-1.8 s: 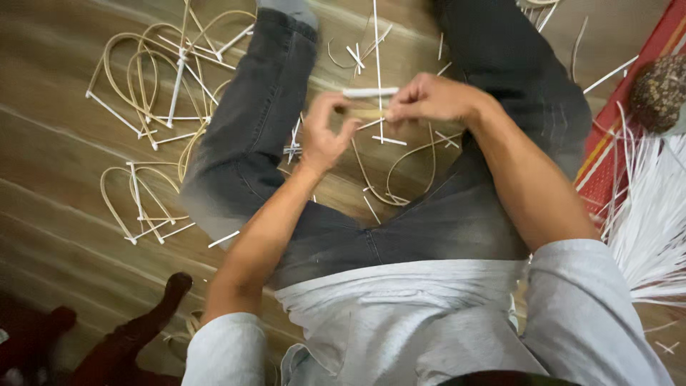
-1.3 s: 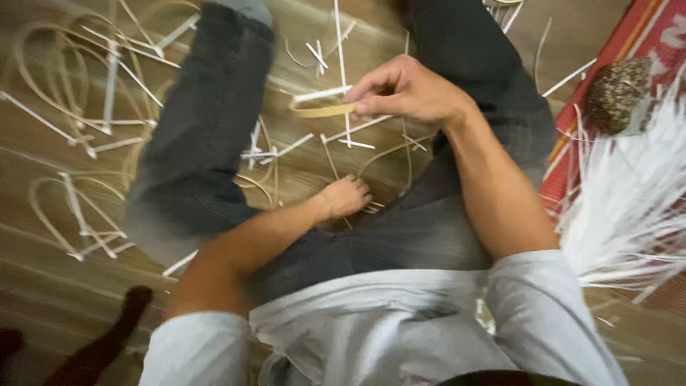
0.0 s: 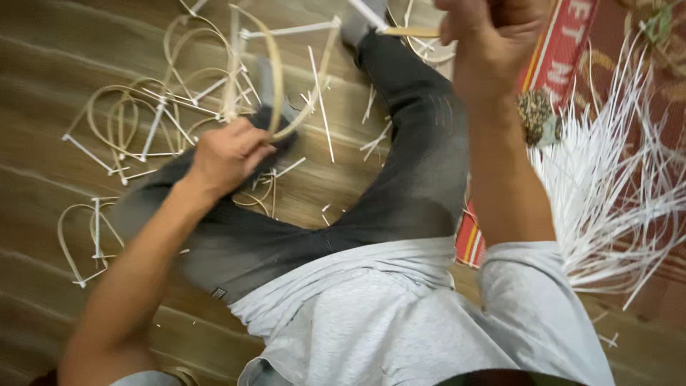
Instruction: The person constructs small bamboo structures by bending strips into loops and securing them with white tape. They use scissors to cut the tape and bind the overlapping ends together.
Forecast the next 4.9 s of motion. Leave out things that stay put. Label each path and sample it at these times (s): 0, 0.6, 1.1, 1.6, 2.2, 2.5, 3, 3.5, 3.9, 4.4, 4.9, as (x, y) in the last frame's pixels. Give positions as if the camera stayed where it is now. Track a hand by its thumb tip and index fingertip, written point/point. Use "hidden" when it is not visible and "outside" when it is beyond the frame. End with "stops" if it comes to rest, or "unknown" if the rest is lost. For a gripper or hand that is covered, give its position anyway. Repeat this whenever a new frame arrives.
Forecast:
bamboo loop with white crossbar: (402, 21) outside outside outside (308, 58) (310, 81) (312, 89) (323, 97) (323, 93) stops
pair of bamboo loops with white crossbars: (281, 70) (126, 77) (92, 134) (226, 35) (294, 49) (304, 72) (308, 81) (320, 89) (321, 85) stops
left hand: (271, 152)/(265, 141) (157, 133)/(140, 130) (89, 146)/(79, 144) (177, 49)/(190, 39) (283, 63)/(269, 45) (293, 79)/(298, 93) (300, 97)/(300, 112) (312, 112)/(311, 119) (314, 109)/(310, 119) (318, 112)/(318, 121) (321, 124)/(320, 131)
right hand: outside outside outside outside (315, 76)/(305, 63) (320, 89)/(309, 67) (324, 82)/(312, 77) (342, 104)/(327, 97) (333, 100)/(323, 86) (337, 108)/(325, 91) (345, 116)/(327, 102)

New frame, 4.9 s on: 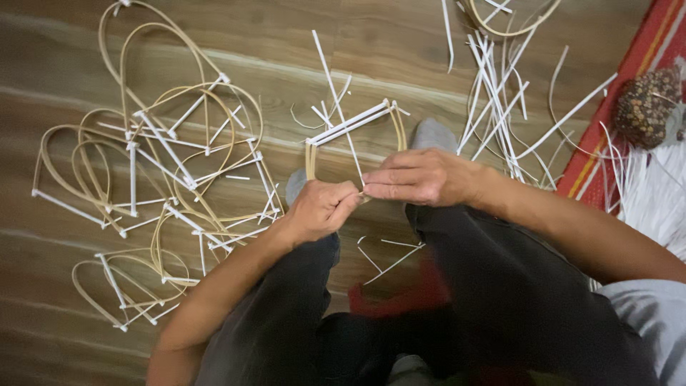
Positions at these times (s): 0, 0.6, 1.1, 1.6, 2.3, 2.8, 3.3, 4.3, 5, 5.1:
bamboo loop with white crossbar: (356, 150) (330, 144) (332, 145) (337, 151) (320, 144) (220, 177) outside outside outside outside
pair of bamboo loops with white crossbars: (354, 147) (325, 139) (327, 139) (331, 145) (315, 138) (210, 172) outside outside outside outside
white binding strip: hidden hidden hidden (669, 185) outside (673, 275) outside outside outside outside
left hand: (357, 197)/(355, 202) (281, 176)/(291, 185) (280, 179)/(289, 187) (287, 181)/(298, 188) (271, 173)/(282, 178) (157, 219)/(178, 238) outside outside outside outside
right hand: (391, 192)/(366, 185) (625, 109)/(631, 107) (637, 175)/(643, 172) (607, 152)/(614, 152) outside outside outside outside outside outside

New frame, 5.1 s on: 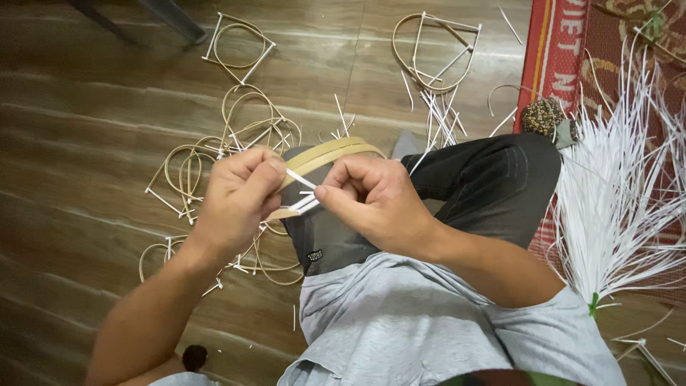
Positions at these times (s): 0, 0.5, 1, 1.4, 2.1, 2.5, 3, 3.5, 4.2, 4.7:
bamboo loop with white crossbar: (322, 172) (327, 172) (361, 195) (332, 170) (310, 148) (300, 146) (308, 156) (201, 103) (279, 137) (335, 168)
pair of bamboo loops with white crossbars: (318, 165) (324, 167) (359, 190) (329, 168) (307, 144) (297, 142) (305, 150) (196, 100) (274, 132) (331, 164)
white binding strip: (303, 181) (312, 183) (298, 150) (320, 159) (299, 184) (288, 191) (297, 147) (293, 157) (283, 182) (292, 161)
left hand: (280, 166)/(281, 185) (285, 175)/(287, 195) (310, 182)/(318, 189) (314, 176)/(320, 184) (272, 157)/(281, 174) (256, 158)/(261, 178) (262, 169)/(267, 191) (170, 94)/(181, 111) (247, 160)/(255, 170) (285, 197)/(299, 207)
right hand: (320, 197)/(330, 205) (330, 178)/(331, 183) (276, 126)/(275, 108) (352, 187)/(335, 160) (317, 220)/(320, 187) (313, 224)/(323, 227) (302, 188)/(314, 191) (388, 211)/(393, 204) (298, 199)/(293, 202) (279, 135)/(268, 138)

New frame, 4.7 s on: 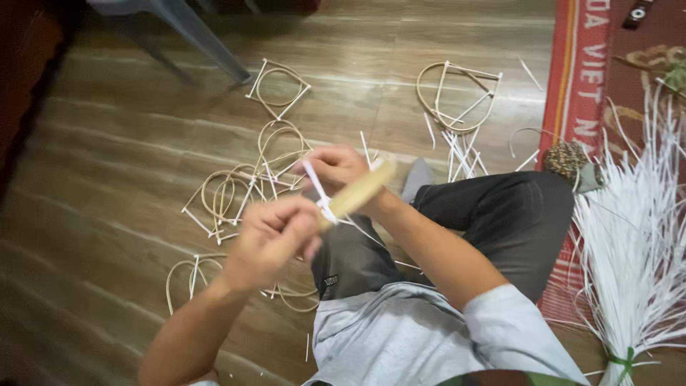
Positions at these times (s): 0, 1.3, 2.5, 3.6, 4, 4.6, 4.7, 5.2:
bamboo loop with white crossbar: (356, 195) (238, 124) (253, 129) (362, 204) (308, 167) (271, 140) (316, 161) (245, 125)
pair of bamboo loops with white crossbars: (353, 191) (236, 120) (249, 126) (359, 200) (306, 163) (268, 136) (312, 158) (241, 123)
white binding strip: (317, 188) (309, 172) (407, 229) (302, 206) (310, 215) (347, 181) (348, 182) (323, 243)
left hand: (310, 219)/(322, 229) (318, 205)/(315, 198) (232, 136)/(239, 152) (313, 231)/(329, 238) (336, 230)/(332, 225) (323, 215)/(316, 215) (321, 222)/(318, 222) (217, 119)/(223, 135)
right hand: (307, 165)/(298, 168) (355, 231)/(355, 227) (419, 274)/(413, 259) (303, 186)/(295, 161) (328, 227)/(322, 207) (363, 226)/(362, 229) (354, 222)/(352, 224) (361, 313)/(350, 311)

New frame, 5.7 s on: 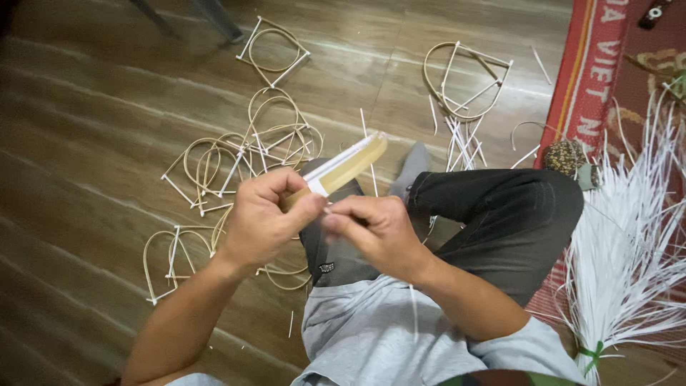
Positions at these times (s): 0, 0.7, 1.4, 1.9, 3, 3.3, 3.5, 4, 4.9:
bamboo loop with white crossbar: (338, 172) (371, 191) (259, 113) (313, 128) (324, 155) (395, 219) (382, 216) (334, 207) (330, 183)
pair of bamboo loops with white crossbars: (334, 167) (368, 186) (256, 109) (310, 124) (321, 150) (393, 213) (380, 210) (331, 203) (327, 178)
white binding strip: (325, 206) (317, 192) (348, 166) (333, 158) (321, 195) (320, 192) (314, 183) (312, 190) (314, 169)
left hand: (319, 196)/(315, 200) (327, 224)/(340, 233) (319, 185)/(317, 184) (312, 202)/(314, 207) (314, 195)/(300, 210) (342, 249)/(341, 271) (331, 231)/(344, 246) (335, 221)/(343, 231) (284, 185)/(301, 198)
right hand: (330, 219)/(328, 217) (306, 185)/(302, 172) (363, 209)/(361, 206) (354, 194)/(355, 198) (335, 206)/(329, 203) (307, 144)/(301, 141) (295, 157)/(297, 150) (338, 208)/(332, 182) (348, 210)/(346, 211)

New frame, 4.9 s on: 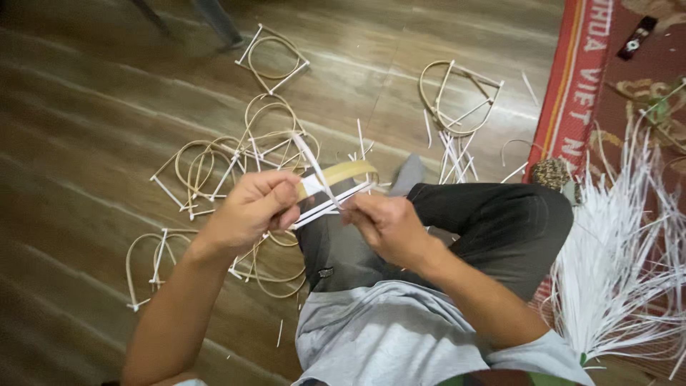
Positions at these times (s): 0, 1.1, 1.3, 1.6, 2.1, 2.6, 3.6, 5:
bamboo loop with white crossbar: (334, 188) (344, 202) (337, 209) (327, 210) (337, 205) (346, 195) (341, 206) (337, 206)
pair of bamboo loops with white crossbars: (332, 182) (342, 197) (335, 206) (325, 207) (335, 202) (344, 190) (339, 202) (335, 202)
white binding strip: (318, 174) (326, 208) (330, 212) (329, 150) (326, 142) (371, 157) (339, 215) (347, 137)
left hand: (291, 187)/(305, 201) (340, 209)/(316, 180) (346, 216)/(317, 188) (344, 216)/(313, 182) (352, 209)/(341, 187) (320, 199)/(312, 209) (319, 218)/(322, 204) (329, 214)/(307, 199)
right hand: (350, 215)/(348, 215) (389, 174)/(380, 157) (331, 178)/(331, 178) (332, 178)/(332, 155) (341, 208)/(339, 184) (341, 223)/(344, 227) (329, 226)/(326, 224) (344, 243)/(337, 221)

